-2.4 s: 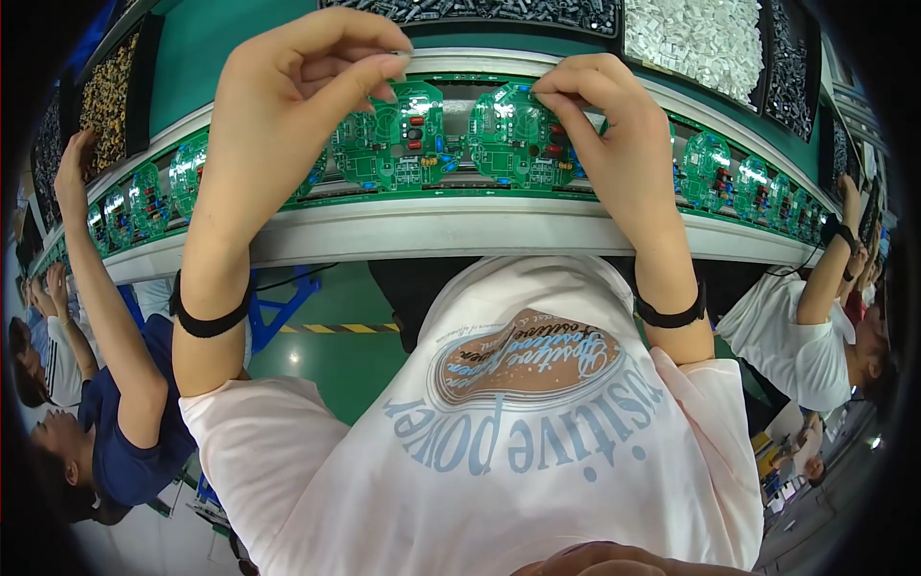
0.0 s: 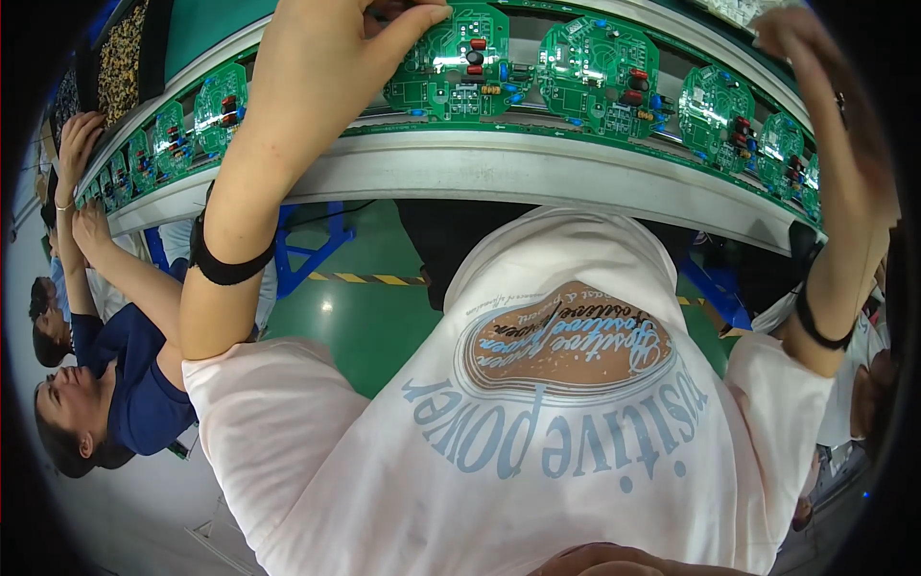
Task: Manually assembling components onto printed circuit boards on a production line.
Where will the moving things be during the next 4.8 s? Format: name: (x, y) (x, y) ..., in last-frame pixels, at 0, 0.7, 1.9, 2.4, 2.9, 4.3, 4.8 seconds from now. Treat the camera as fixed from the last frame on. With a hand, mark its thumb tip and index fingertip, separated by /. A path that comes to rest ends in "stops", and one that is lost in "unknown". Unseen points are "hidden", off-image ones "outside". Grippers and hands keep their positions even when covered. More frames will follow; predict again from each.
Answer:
small black capacitor: hidden (425, 14) hidden (463, 12) stops
small black capacitor: hidden (669, 94) (670, 106) (638, 124) (617, 134) hidden hidden
left hand: (423, 15)/(419, 7) (401, 18)/(405, 4) (423, 13)/outside unknown
right hand: (793, 56)/(772, 9) (693, 114)/(668, 77) (687, 117)/(671, 85) (659, 129)/(657, 114) (637, 144)/(638, 128) unknown

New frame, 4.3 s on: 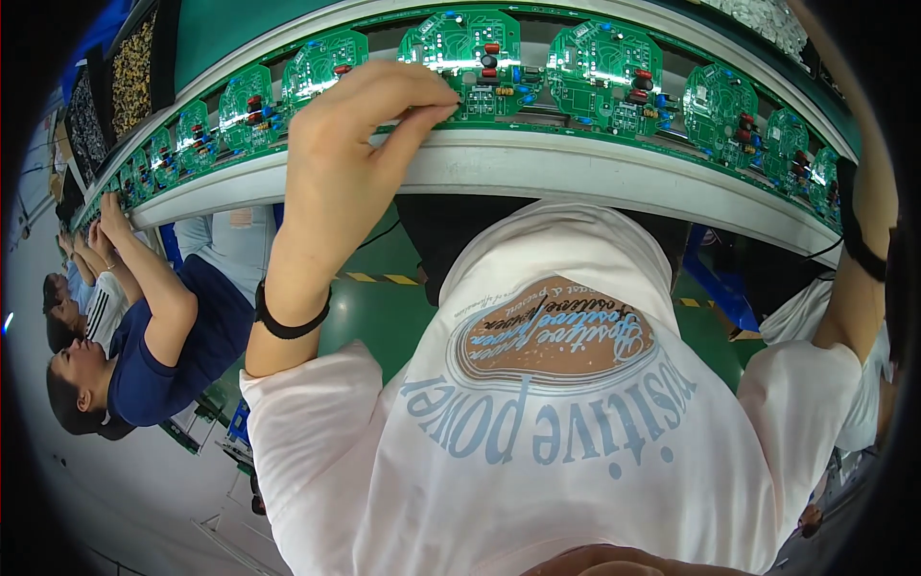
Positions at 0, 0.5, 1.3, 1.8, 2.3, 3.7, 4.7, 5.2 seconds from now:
small white plastic connector: hidden hidden (765, 130) (709, 110) (682, 107) (694, 117) (590, 57) (571, 58)
left hand: (436, 107)/(446, 90) (444, 120)/(449, 105) (449, 112)/(452, 100) (450, 116)/(455, 102) (423, 122)/(430, 107) outside unknown

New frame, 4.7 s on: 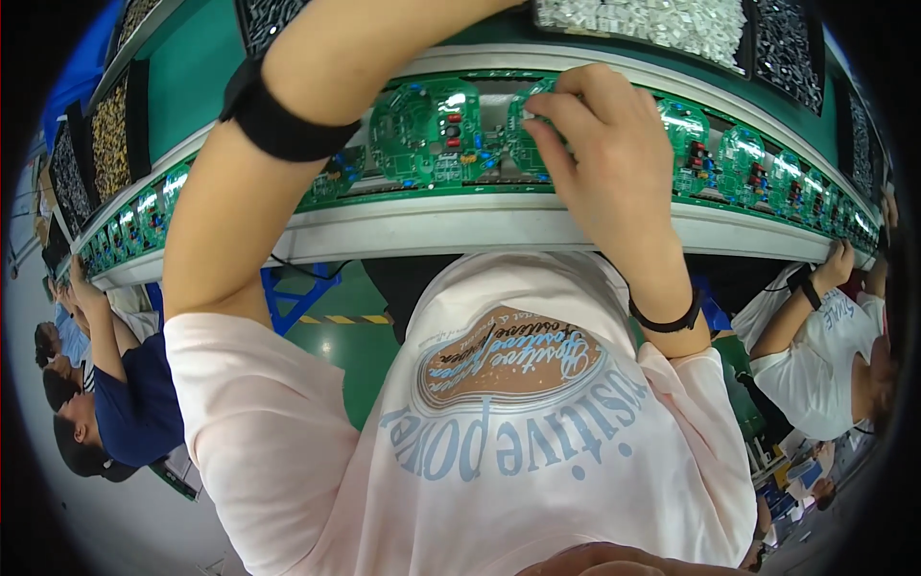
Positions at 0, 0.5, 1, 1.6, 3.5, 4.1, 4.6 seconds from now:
left hand: outside outside outside (362, 121)/(372, 98) (435, 78)/(431, 55) outside outside
right hand: (537, 124)/(536, 107) (528, 127)/(527, 111) (534, 124)/(537, 109) (542, 125)/(544, 111) (771, 1)/outside (796, 32)/(785, 25) (790, 118)/(779, 94)

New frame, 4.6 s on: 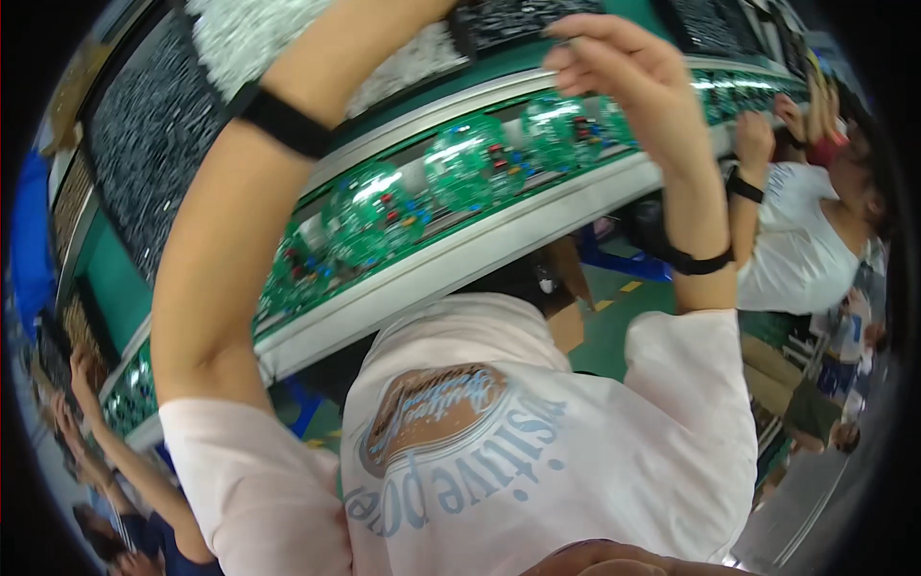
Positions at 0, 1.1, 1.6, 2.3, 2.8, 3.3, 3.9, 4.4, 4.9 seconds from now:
small black capacitor: (563, 45) (428, 184) hidden hidden (427, 195) (434, 193) (434, 189) (433, 186) (439, 178)
small black capacitor: hidden (286, 254) hidden hidden hidden (310, 265) (315, 263) (322, 235) (327, 243)
left hand: outside (276, 265)/(276, 249) (278, 271)/(277, 255) (361, 272)/(378, 231) (358, 262)/(358, 236) (300, 274)/(311, 246) (297, 273)/(311, 250) (297, 245)/(306, 223) (313, 254)/(315, 239)
right hand: (569, 52)/(545, 38) (447, 180)/(437, 170) (432, 199)/(422, 191) (442, 200)/(428, 190) (446, 190)/(432, 179) (455, 189)/(438, 177) (454, 184)/(436, 173) (451, 182)/(437, 171) (462, 176)/(446, 160)

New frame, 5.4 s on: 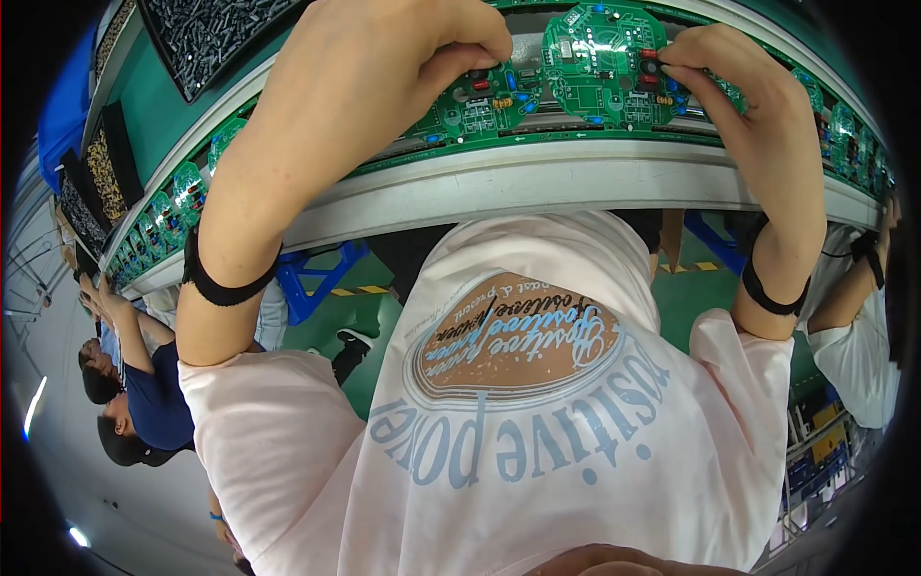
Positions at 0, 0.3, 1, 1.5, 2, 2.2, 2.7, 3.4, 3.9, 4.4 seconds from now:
small black capacitor: hidden hidden hidden hidden hidden hidden hidden (318, 12) (358, 41) (351, 57)
left hand: (471, 59)/(483, 45) (514, 63)/(532, 55) (432, 38)/(456, 11) unknown

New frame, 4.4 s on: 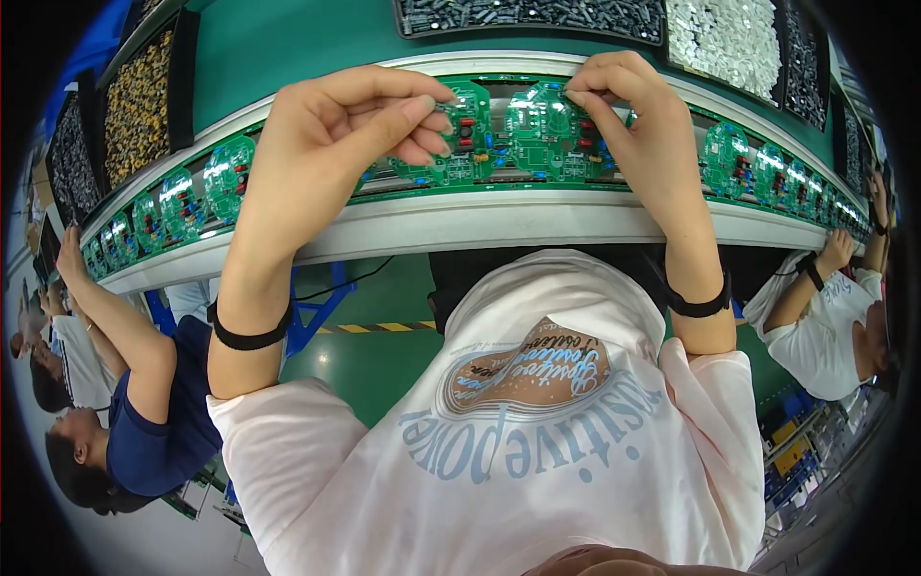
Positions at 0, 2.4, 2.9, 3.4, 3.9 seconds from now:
small black capacitor: (566, 91) (548, 82) stops
small black capacitor: (440, 105) (460, 84) (436, 83) stops
small black capacitor: hidden hidden (620, 52) (596, 140) (565, 157)
left hand: (422, 106)/(443, 95) (476, 97)/(472, 83) outside unknown
right hand: (580, 95)/(578, 83) outside (637, 48)/(608, 41) (613, 147)/(603, 134) (582, 161)/(579, 146)

